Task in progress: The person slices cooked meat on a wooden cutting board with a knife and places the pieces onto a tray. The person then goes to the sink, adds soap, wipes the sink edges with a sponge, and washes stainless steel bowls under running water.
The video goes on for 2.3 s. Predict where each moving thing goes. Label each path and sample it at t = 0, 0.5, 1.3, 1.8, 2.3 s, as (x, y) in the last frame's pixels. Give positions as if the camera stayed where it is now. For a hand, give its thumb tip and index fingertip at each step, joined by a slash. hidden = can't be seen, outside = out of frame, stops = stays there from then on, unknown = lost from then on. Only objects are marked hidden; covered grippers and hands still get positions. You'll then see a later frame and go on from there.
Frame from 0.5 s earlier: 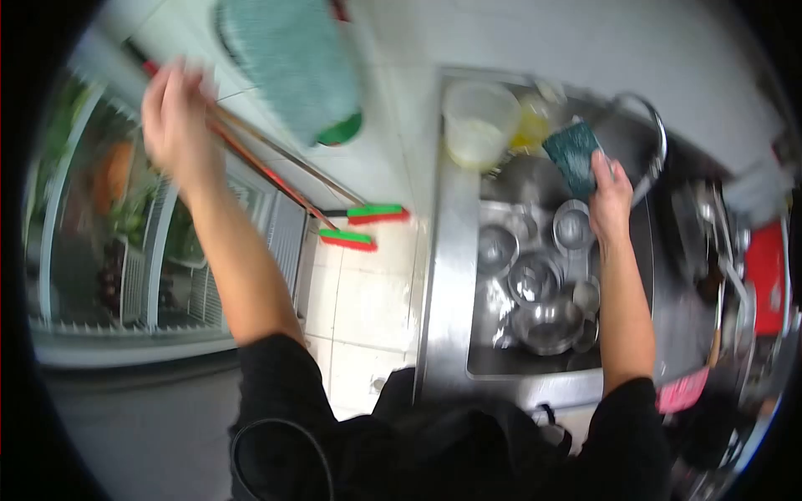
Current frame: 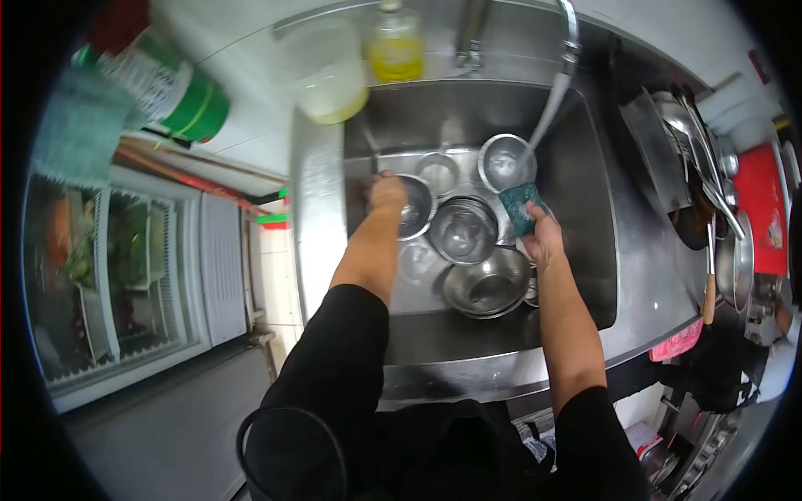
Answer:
green and blue scouring sponge: (523, 207) (517, 154) (525, 160) (543, 191) (556, 216)
stainless steel bowl: (406, 207) (503, 181) (514, 187) (524, 182) (521, 200)
left hand: (397, 184)/(391, 177) (482, 182)/(472, 171) (500, 196)/(487, 178) (503, 208)/(507, 204) (459, 218)/(454, 199)
right hand: (531, 200)/(529, 197) (516, 184)/(526, 146) (522, 176)/(527, 148) (547, 173)/(523, 172) (542, 217)/(548, 216)

